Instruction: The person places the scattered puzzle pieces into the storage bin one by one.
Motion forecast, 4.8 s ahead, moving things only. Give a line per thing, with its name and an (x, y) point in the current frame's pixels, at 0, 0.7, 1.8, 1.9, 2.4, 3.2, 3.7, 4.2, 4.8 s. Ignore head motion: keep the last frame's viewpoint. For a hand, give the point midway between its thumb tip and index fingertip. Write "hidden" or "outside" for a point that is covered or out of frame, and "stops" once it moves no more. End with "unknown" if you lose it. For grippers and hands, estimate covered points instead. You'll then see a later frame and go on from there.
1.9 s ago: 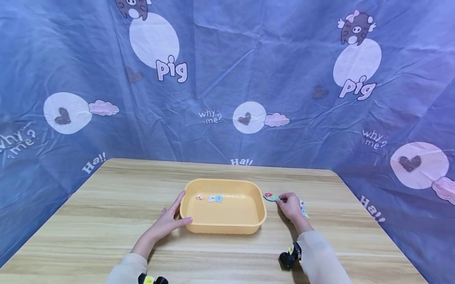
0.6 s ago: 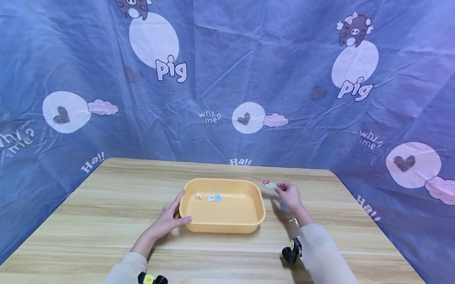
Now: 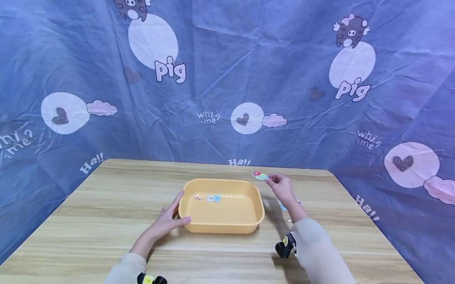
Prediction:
green and red puzzle piece: (260, 176) (242, 174) (229, 187) (228, 188) (230, 190) (230, 194) (232, 196) stops
right hand: (272, 179) (253, 178) (239, 191) (239, 191) (240, 194) (241, 196) stops

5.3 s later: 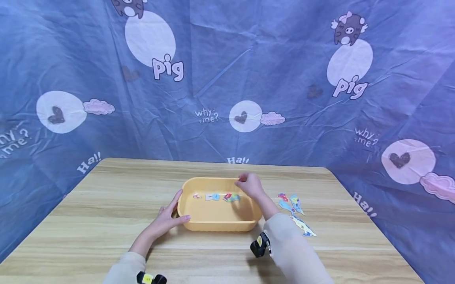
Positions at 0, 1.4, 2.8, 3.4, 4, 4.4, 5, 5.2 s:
light blue puzzle piece: (286, 206) (286, 206) (286, 206) (284, 205) (284, 204) (283, 204) (279, 194) (275, 191)
right hand: (242, 183) (280, 183) (293, 207) (293, 210) (292, 209) (292, 207) (286, 198) (283, 194)

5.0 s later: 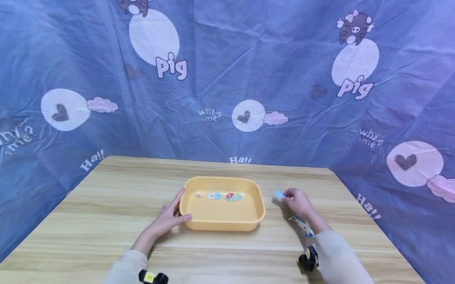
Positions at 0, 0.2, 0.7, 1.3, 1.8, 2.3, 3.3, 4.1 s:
light blue puzzle piece: (282, 195) (278, 191) (273, 183) (264, 178) (251, 177) (235, 176) (210, 186) (200, 194)
right hand: (289, 199) (286, 195) (280, 186) (270, 182) (258, 179) (242, 179) (215, 189) (206, 197)

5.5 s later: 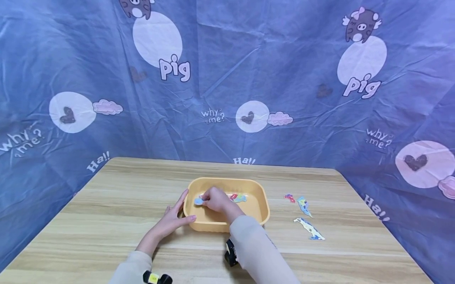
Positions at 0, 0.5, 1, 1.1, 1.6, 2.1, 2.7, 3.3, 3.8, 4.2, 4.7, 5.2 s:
right hand: (205, 204) (205, 203) (208, 193) (210, 192) (224, 185) (245, 181) (269, 178) (289, 181) (296, 188) (299, 194) (298, 198) (297, 200)

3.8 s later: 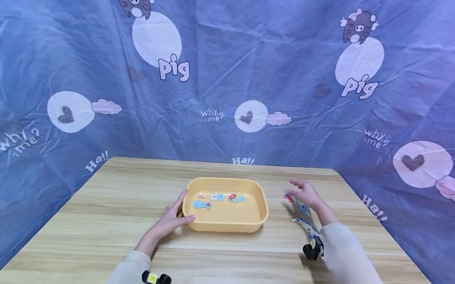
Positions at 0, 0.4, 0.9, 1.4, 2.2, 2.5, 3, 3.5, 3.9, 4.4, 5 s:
small pink puzzle piece: (289, 197) (289, 197) (289, 197) (289, 197) (288, 197) (289, 197) (289, 194) (290, 191) (285, 184) (272, 175) (259, 169)
right hand: (295, 187) (298, 194) (297, 198) (296, 200) (296, 200) (296, 200) (297, 197) (296, 192) (292, 186) (279, 179) (265, 172)

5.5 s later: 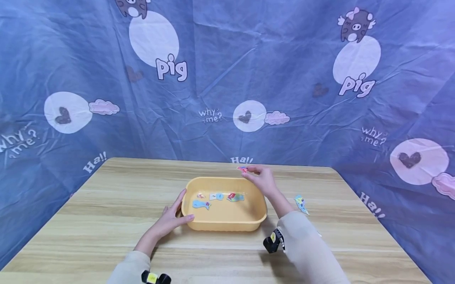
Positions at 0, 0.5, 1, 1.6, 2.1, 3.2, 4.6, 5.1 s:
small pink puzzle piece: (243, 170) (231, 174) (225, 181) (222, 187) (220, 193) (218, 201) stops
right hand: (249, 172) (236, 178) (229, 185) (226, 192) (224, 197) (223, 203) (222, 205) (223, 196)

